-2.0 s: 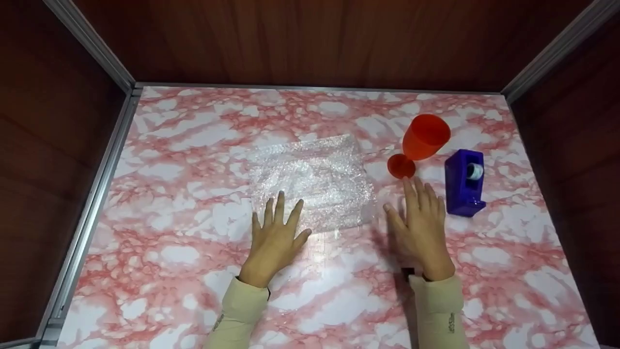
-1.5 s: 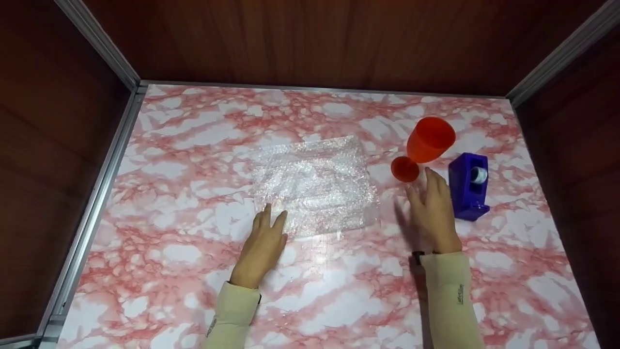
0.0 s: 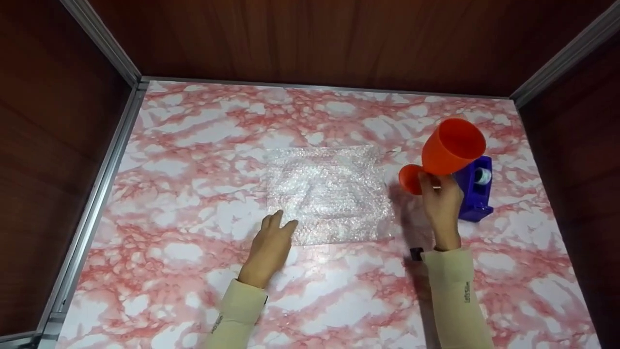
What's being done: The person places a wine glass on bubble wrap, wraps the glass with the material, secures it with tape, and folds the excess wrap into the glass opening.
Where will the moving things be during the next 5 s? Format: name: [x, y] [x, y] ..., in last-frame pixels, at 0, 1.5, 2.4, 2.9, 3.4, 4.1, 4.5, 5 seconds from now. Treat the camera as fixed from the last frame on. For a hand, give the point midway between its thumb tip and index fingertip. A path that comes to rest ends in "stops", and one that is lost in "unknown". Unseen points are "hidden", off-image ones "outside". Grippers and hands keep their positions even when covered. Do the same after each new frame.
orange plastic wine glass: [439, 160] [383, 191] [316, 203] [319, 203] [320, 202] [323, 202] stops
clear bubble wrap sheet: [327, 195] [361, 211] stops
left hand: [297, 225] [320, 234] [297, 228] [304, 195] [318, 184] stops
right hand: [429, 170] [379, 211] [319, 223] [321, 223] [321, 223] [335, 195] stops

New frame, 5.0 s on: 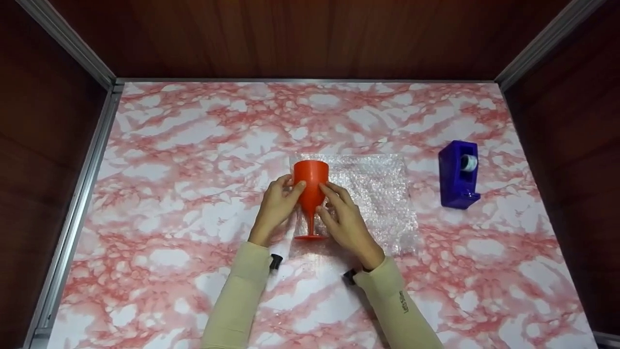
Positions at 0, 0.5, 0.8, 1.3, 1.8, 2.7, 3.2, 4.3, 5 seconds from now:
left hand: [303, 176] [300, 174] [300, 175] [297, 175] [304, 180] [311, 178] [312, 177] [322, 179] [319, 181]

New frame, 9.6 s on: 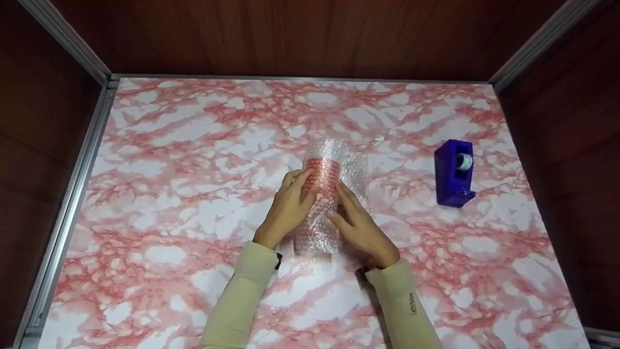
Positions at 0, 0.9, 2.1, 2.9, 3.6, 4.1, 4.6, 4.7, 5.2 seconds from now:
orange plastic wine glass: [320, 196] [319, 197] [325, 196] [328, 197] [334, 197] [338, 197] stops
left hand: [319, 176] [323, 179] [330, 180] [333, 181] [344, 183] [351, 182] stops
right hand: [337, 192] [337, 193] [343, 189] [348, 189] [355, 187] [360, 188] [367, 190] [366, 193] [364, 194]

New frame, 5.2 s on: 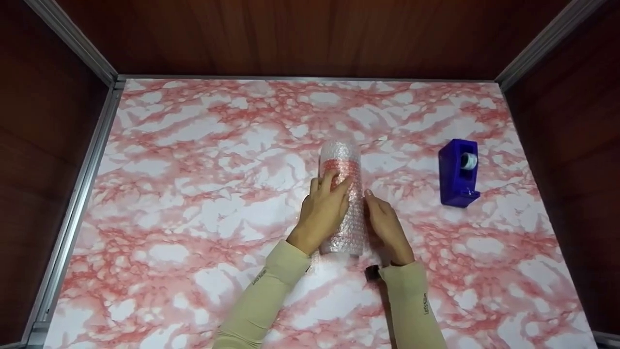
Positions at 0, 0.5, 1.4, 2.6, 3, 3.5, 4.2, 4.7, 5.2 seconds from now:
left hand: [354, 181] [345, 181] [337, 184] [332, 191] [338, 187] [340, 185] [343, 183] [341, 178] [343, 178]
right hand: [366, 194] [365, 188] [366, 187] [358, 193] [354, 193] [351, 194] [349, 194] [348, 194] [391, 182]

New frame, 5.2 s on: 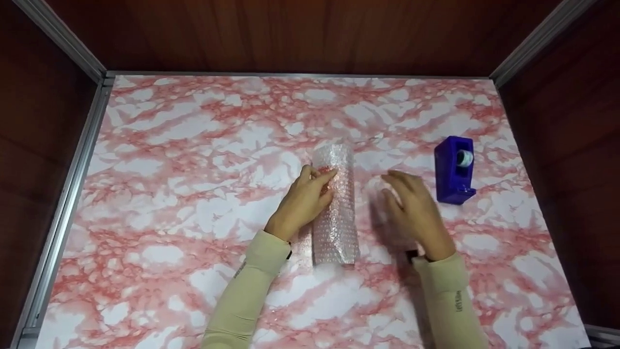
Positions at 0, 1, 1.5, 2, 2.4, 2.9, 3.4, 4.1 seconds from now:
piece of clear tape: hidden hidden hidden hidden hidden [466, 195] [463, 196] [444, 200]
right hand: [388, 180] [474, 179] [473, 178] [477, 181] [475, 188] [468, 195] [463, 196] [449, 200]

